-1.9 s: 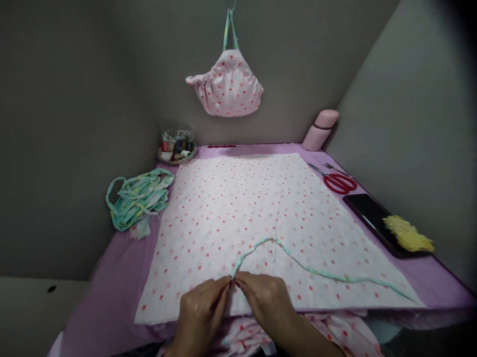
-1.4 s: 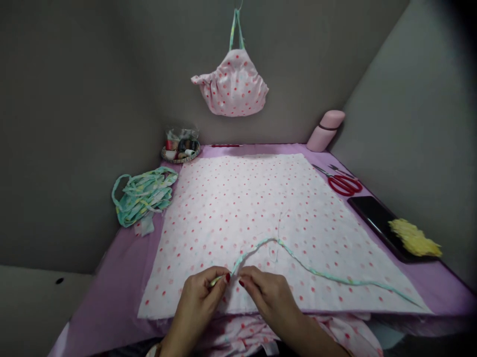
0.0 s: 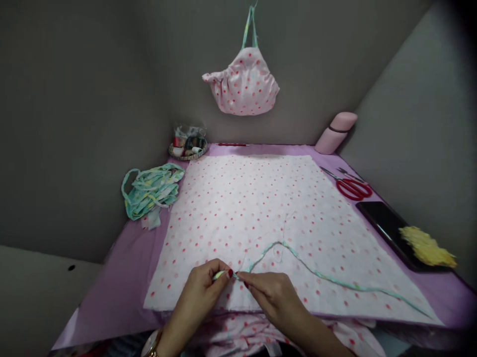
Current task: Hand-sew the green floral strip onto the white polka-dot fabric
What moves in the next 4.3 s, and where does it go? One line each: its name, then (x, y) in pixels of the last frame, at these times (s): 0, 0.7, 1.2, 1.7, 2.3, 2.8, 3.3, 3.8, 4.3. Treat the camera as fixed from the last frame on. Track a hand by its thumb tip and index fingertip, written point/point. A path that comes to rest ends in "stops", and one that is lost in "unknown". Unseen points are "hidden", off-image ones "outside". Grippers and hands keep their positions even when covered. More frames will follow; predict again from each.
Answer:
green floral fabric strip: (311, 271) (310, 268) (311, 270) (311, 270) (310, 270) (313, 269) (308, 267) (307, 268) (224, 280)
sewing needle with white thread: (236, 276) (239, 274) (241, 275) (239, 277) (241, 278) (243, 268) (261, 220) (282, 163) hidden
left hand: (230, 270)/(231, 281) (234, 278)/(240, 286) (232, 272)/(234, 283) (229, 271)/(231, 282) (237, 277)/(239, 285) (238, 269)/(239, 271) (238, 274)/(241, 285) (234, 276)/(236, 285) (233, 274)/(235, 282)
right hand: (251, 284)/(233, 273) (249, 282)/(237, 276) (251, 282)/(236, 277) (250, 284)/(234, 280) (249, 281)/(240, 284) (245, 272)/(242, 267) (240, 260)/(239, 267) (285, 158)/(292, 161) (239, 273)/(238, 268)

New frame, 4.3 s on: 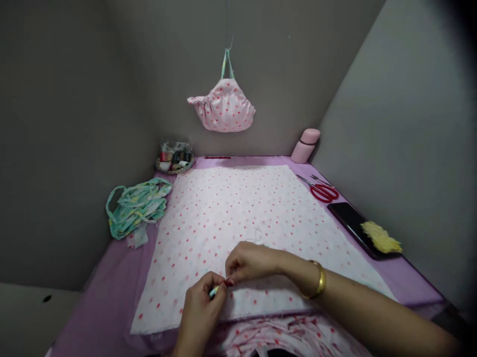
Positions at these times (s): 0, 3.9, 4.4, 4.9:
green floral fabric strip: (214, 292) hidden hidden (267, 260)
sewing needle with white thread: hidden (340, 129) (417, 76) outside
right hand: (228, 282)/(227, 277) (336, 125)/(344, 130) (418, 72)/(432, 68) (462, 11)/(465, 10)

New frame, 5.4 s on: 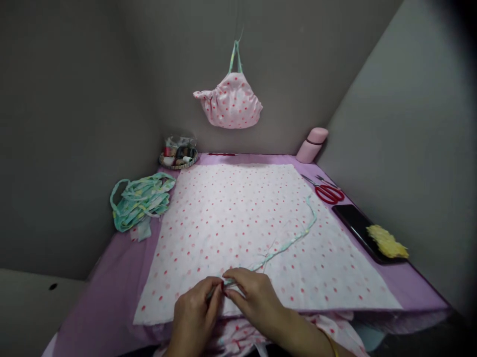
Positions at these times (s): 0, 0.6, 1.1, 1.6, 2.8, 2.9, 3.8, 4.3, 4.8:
sewing needle with white thread: (337, 176) (228, 285) stops
left hand: (218, 286)/(225, 286) (204, 292)/(212, 285) (197, 291)/(205, 281) (213, 307)/(209, 295) (202, 290)/(208, 286) (201, 294)/(208, 289) (203, 307)/(208, 290) (211, 307)/(212, 290) (206, 288)/(210, 291)
right hand: (228, 291)/(220, 281) (236, 282)/(229, 289) stops

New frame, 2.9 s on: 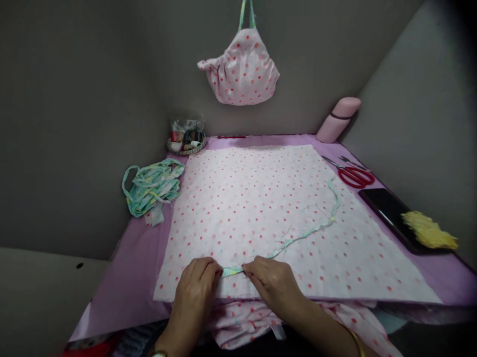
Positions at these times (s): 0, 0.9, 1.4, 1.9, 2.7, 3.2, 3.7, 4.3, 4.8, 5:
sewing needle with white thread: (241, 271) (241, 270) (241, 270) (241, 270) (242, 270) (241, 272) (240, 273) (248, 259) (247, 264) (245, 267)
left hand: (215, 277)/(222, 273) (218, 289)/(222, 274) (225, 290)/(226, 275) (220, 272)/(224, 275) (219, 276)/(228, 281) (233, 277)/(239, 278) (231, 274)/(229, 290) (234, 270)/(237, 279) (229, 273)/(231, 282) (229, 273)/(231, 283)
right hand: (251, 269)/(243, 273) (250, 268)/(243, 272) (250, 268)/(244, 273) (250, 269)/(244, 274) (249, 270)/(244, 275) (247, 272)/(244, 278) (246, 271)/(243, 276) (251, 267)/(246, 263) (252, 264)/(247, 267) (253, 268)/(244, 272)

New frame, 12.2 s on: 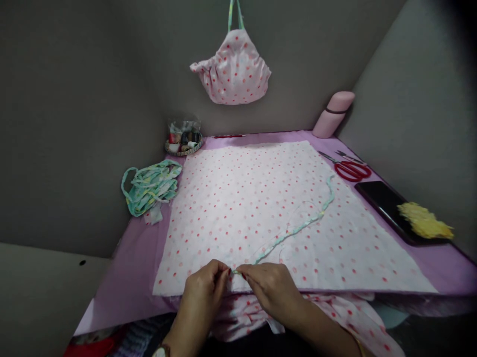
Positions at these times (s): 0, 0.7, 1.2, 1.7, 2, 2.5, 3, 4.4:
sewing needle with white thread: (235, 271) (237, 264) (239, 258) hidden hidden hidden (321, 132) (277, 158)
left hand: (226, 271)/(230, 279) (236, 264)/(238, 273) (234, 259)/(234, 262) unknown
right hand: (248, 276)/(235, 273) (245, 265)/(238, 269) (246, 266)/(238, 255) unknown

